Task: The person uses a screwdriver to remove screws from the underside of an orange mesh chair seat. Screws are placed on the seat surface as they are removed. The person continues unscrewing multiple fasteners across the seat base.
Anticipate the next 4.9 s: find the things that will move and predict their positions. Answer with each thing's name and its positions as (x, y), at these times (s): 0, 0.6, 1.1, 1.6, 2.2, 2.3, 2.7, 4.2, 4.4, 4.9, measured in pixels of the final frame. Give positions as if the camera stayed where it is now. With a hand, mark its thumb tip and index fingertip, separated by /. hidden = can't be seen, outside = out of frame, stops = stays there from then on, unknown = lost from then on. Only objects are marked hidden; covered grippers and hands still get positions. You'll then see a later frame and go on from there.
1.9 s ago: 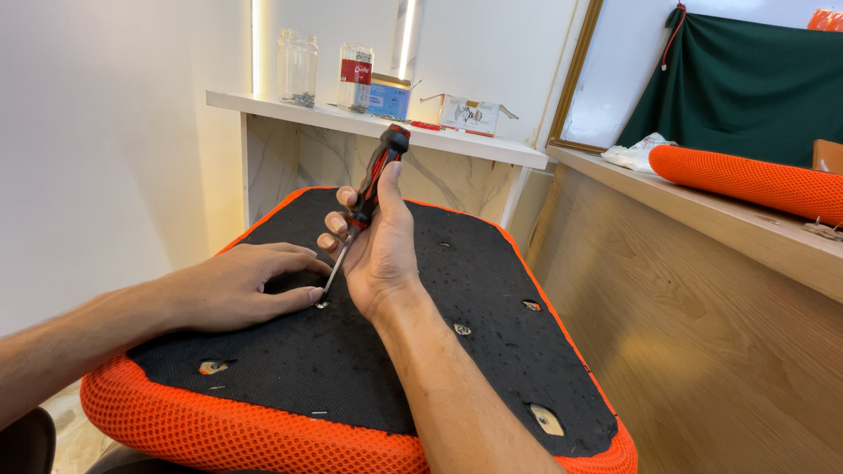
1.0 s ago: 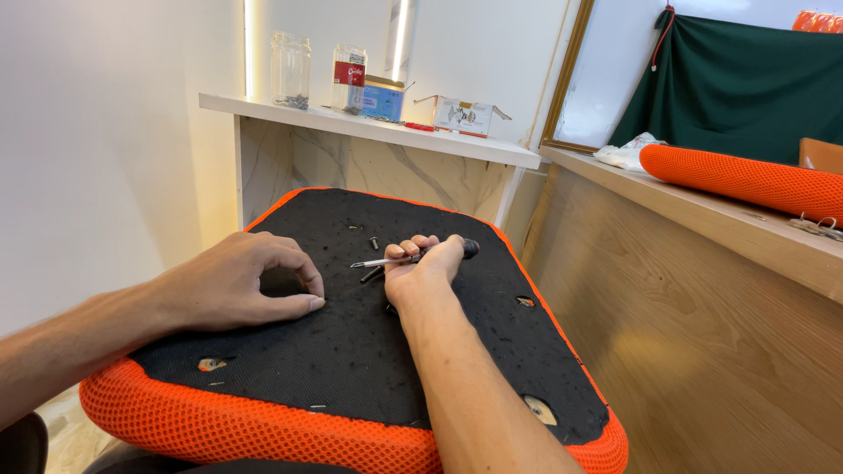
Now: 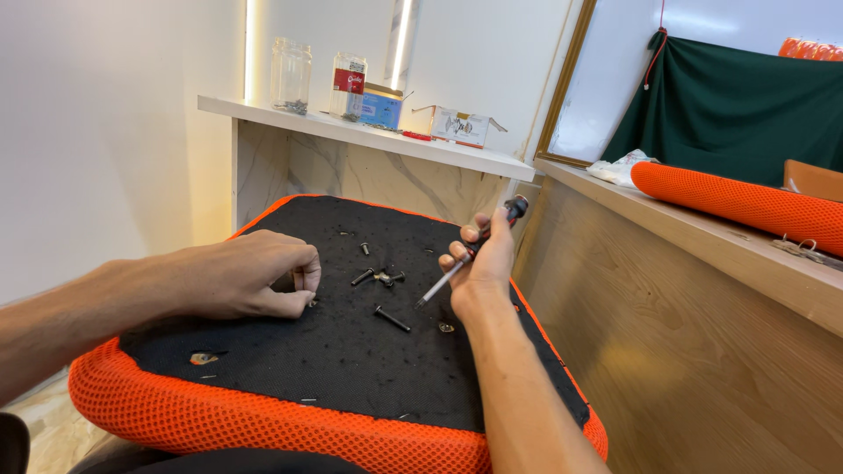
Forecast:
red and black screwdriver: (474, 248) (505, 287) (504, 290) (518, 283) (520, 277) (516, 270) (509, 271) (470, 235) (475, 237) (499, 247)
silver screw: (312, 302) (320, 275) (326, 280) (316, 284) stops
left hand: (311, 307)/(304, 292) (314, 272)/(321, 266) (324, 291)/(329, 270) (440, 375)/(452, 332) (443, 356)/(435, 331) (445, 356)/(437, 329) (438, 351)/(438, 327) (416, 358)/(430, 329) stops
right hand: (504, 207)/(480, 222) (539, 266)/(521, 269) (543, 267)/(521, 270) (563, 266)/(528, 263) (550, 254)/(540, 255) (538, 247)/(536, 246) (533, 245)/(528, 240) (484, 225)/(457, 222) (471, 226)/(465, 230) (485, 229)/(477, 239)

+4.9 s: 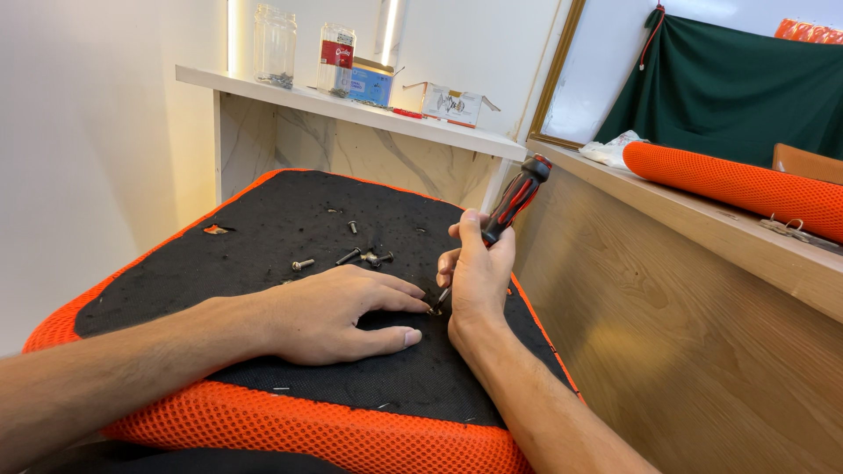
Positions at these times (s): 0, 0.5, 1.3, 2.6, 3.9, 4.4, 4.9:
red and black screwdriver: (494, 230) (493, 234) (496, 256) (514, 223) (486, 220) (483, 221) (472, 213)
left hand: (411, 341)/(425, 312) (381, 300)/(390, 263) (427, 313)/(429, 291) (428, 307)/(435, 296) (427, 310)/(417, 294) (428, 311)/(416, 297) (448, 315)/(428, 301)
right hand: (480, 212)/(472, 222) (486, 216)/(472, 224) (518, 234)/(489, 237) (523, 212)/(500, 218) (475, 217)/(467, 233) (467, 217)/(467, 234) (454, 210)/(456, 217)

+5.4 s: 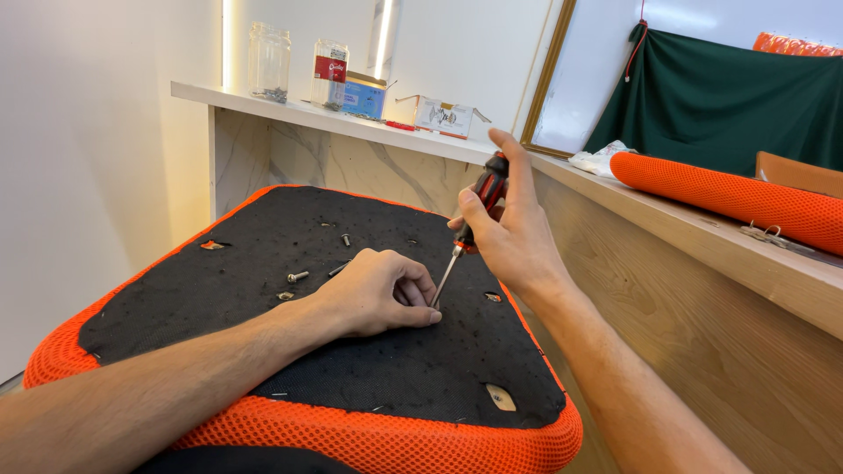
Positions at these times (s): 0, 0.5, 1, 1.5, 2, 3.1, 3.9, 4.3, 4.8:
red and black screwdriver: (469, 228) (451, 226) (448, 225) (446, 226) (449, 228) (453, 222) (448, 221) (438, 218) (461, 228)
right hand: (465, 197)/(498, 130) (436, 201)/(455, 134) (434, 211)/(451, 136) (432, 219)/(455, 145) (428, 222)/(458, 145) (436, 213)/(467, 144) (430, 227)/(454, 140) (414, 221)/(437, 139) (437, 222)/(471, 142)

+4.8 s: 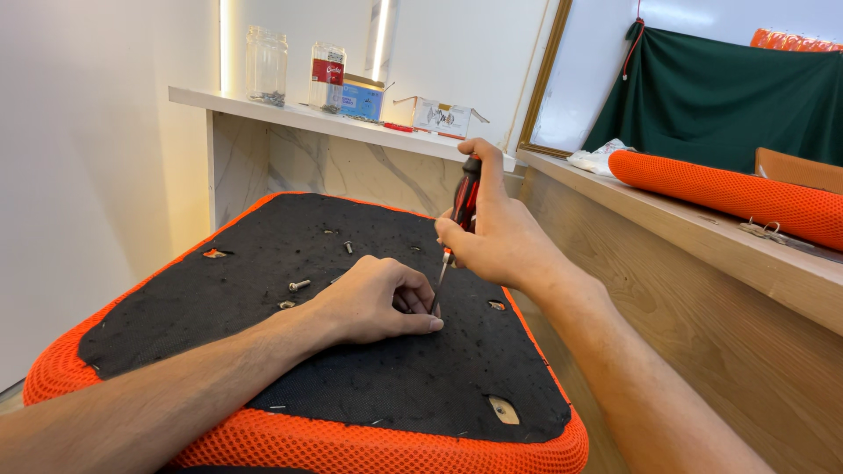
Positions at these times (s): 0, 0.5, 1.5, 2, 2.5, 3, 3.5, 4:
right hand: (433, 225)/(465, 145) (430, 233)/(445, 143) (440, 238)/(466, 148) (434, 224)/(468, 143) (432, 219)/(467, 139) (438, 223)/(460, 140) (430, 230)/(462, 142) (437, 207)/(473, 145)

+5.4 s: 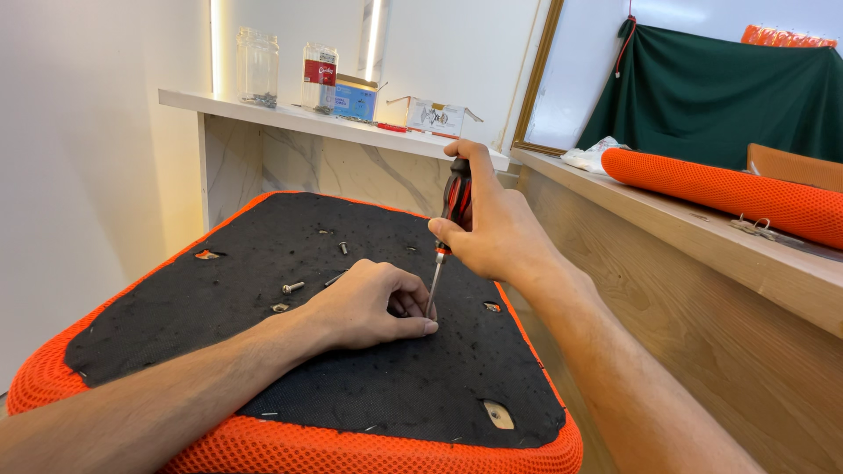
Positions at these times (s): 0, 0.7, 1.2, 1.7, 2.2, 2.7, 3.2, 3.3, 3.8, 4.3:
red and black screwdriver: (449, 229) (457, 231) (463, 235) (467, 237) (462, 235) stops
left hand: (430, 328)/(423, 323) (430, 328)/(425, 319) (410, 326)/(426, 299) (409, 314)/(423, 301) (412, 311)/(422, 299) stops
right hand: (434, 228)/(458, 152) (436, 229)/(460, 150) (452, 230)/(486, 159) (453, 227)/(496, 163) (446, 223)/(483, 147) (441, 228)/(471, 148) (436, 223)/(476, 149) (437, 213)/(473, 141) (445, 233)/(476, 147) (446, 229)/(484, 154)

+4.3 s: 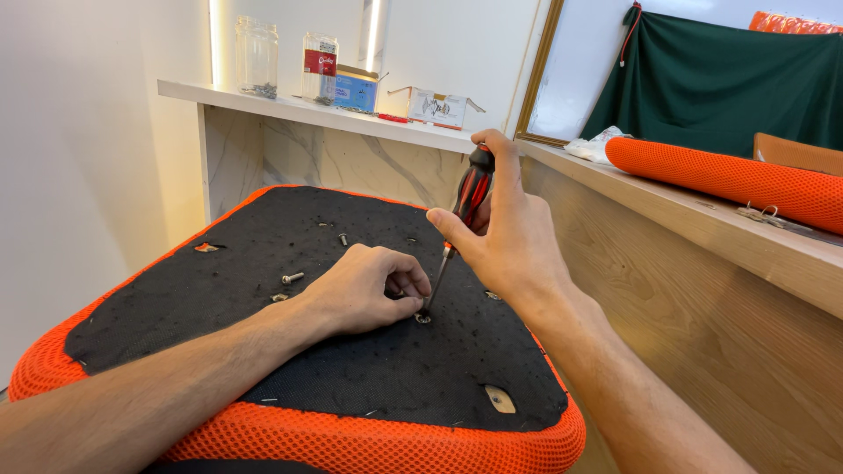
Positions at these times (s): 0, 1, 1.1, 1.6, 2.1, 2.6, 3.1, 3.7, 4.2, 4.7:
right hand: (446, 219)/(484, 143) (440, 223)/(478, 138) (438, 220)/(482, 139) (444, 218)/(483, 140) (442, 224)/(474, 132) (443, 230)/(475, 143) (433, 216)/(450, 128) (432, 230)/(466, 139) (444, 221)/(480, 136) (445, 219)/(484, 137)

